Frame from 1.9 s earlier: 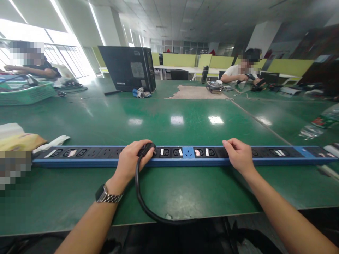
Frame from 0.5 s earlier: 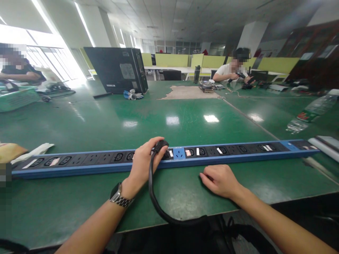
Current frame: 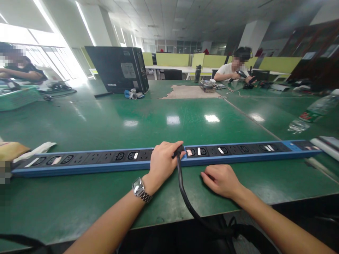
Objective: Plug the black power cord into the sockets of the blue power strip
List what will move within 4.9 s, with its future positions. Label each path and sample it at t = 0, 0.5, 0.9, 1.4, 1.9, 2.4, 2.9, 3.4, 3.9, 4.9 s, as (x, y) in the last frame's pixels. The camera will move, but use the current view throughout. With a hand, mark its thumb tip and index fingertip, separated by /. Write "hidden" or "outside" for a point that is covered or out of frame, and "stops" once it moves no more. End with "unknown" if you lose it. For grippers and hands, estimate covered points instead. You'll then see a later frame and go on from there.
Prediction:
black power cord with plug: (179, 150) (180, 152) (209, 148) (216, 147) (217, 148) (215, 150) (258, 131) (259, 146) (260, 149) (216, 150)
left hand: (184, 152)/(182, 143) (177, 154)/(183, 143) (208, 151)/(209, 143) (216, 152)/(216, 144) (215, 152)/(215, 144) (205, 163)/(200, 148) stops
right hand: (203, 174)/(210, 180) (203, 174)/(211, 180) (205, 172)/(209, 178) (221, 161)/(225, 173) (213, 143)/(218, 148) (212, 148)/(212, 149) (259, 124)/(250, 128) (253, 140)/(259, 146) (252, 142)/(260, 148) (214, 140)/(218, 145)

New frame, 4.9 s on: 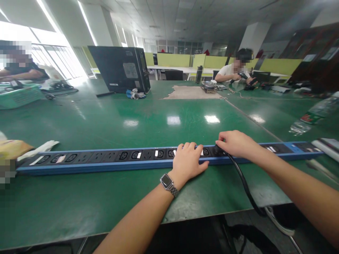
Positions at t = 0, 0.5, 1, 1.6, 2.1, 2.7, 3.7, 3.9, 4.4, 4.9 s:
black power cord with plug: (219, 150) (216, 150) (225, 151) (179, 150) (181, 153) (184, 150) (185, 153) (155, 134) (144, 149) (146, 155)
left hand: (208, 162)/(203, 148) (209, 162)/(205, 148) (222, 151)/(225, 143) (182, 151)/(184, 141) (185, 152)/(187, 143) (185, 149)/(189, 141) (186, 153)/(190, 142) (160, 139)/(155, 126) (148, 151)/(148, 142) (150, 158)/(151, 148)
right hand: (216, 140)/(220, 145) (211, 143)/(218, 148) (224, 137)/(227, 144) stops

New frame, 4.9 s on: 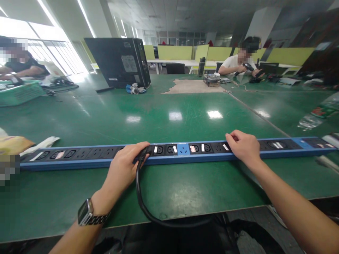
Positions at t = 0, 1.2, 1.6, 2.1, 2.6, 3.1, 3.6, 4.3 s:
black power cord with plug: (145, 152) (183, 143) (182, 144) (185, 152) (183, 149) (185, 140) (223, 145) (220, 146)
left hand: (149, 155)/(150, 145) (183, 144)/(185, 137) (182, 146)/(187, 138) (182, 155)/(189, 146) (182, 159)/(179, 141) stops
right hand: (227, 135)/(229, 140) (228, 135)/(229, 140) (227, 135)/(229, 140) (227, 136)/(229, 140) (218, 138)/(218, 141) (185, 142)/(180, 133) (223, 142)/(220, 141) (218, 142)/(219, 143)

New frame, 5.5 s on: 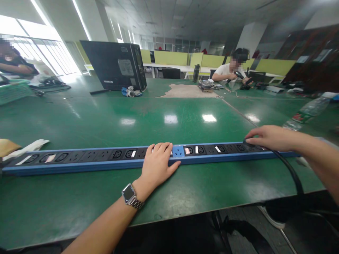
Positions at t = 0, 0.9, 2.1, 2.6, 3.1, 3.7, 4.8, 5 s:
black power cord with plug: hidden (255, 146) (214, 147) (213, 150) (254, 139) (254, 147) hidden hidden

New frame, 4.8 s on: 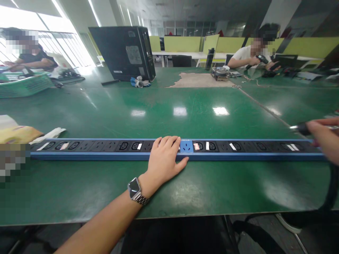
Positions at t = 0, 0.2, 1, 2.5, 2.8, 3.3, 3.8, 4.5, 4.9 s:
black power cord with plug: hidden hidden (224, 145) (179, 141) (186, 147) (188, 149) (142, 140) (147, 148) (145, 148)
left hand: (186, 157)/(181, 140) (186, 157)/(181, 140) (185, 157)/(181, 141) (183, 144)/(183, 133) (186, 148)/(192, 138) (190, 151)/(194, 138) (144, 143)/(145, 132) (146, 153)/(151, 140) (148, 155)/(150, 139)

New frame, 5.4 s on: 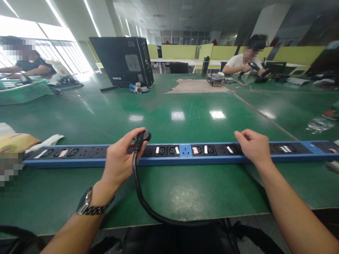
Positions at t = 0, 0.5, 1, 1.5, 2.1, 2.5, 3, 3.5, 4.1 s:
black power cord with plug: (142, 138) (184, 146) (186, 149) (184, 146) (187, 149) (188, 151) (187, 149) (226, 149) (222, 148)
left hand: (149, 146)/(148, 133) (187, 151)/(190, 140) (186, 152)/(192, 142) (187, 149)/(190, 141) (186, 152)/(191, 142) (185, 161)/(193, 142) (183, 161)/(183, 144) (189, 163)/(184, 143) (189, 163)/(184, 144)
right hand: (236, 134)/(239, 142) (236, 134)/(240, 142) (236, 134)/(239, 142) (236, 134)/(239, 142) (235, 134)/(239, 142) (232, 136)/(234, 144) (184, 149)/(185, 149) (226, 145)/(221, 144) (219, 147)/(218, 146)

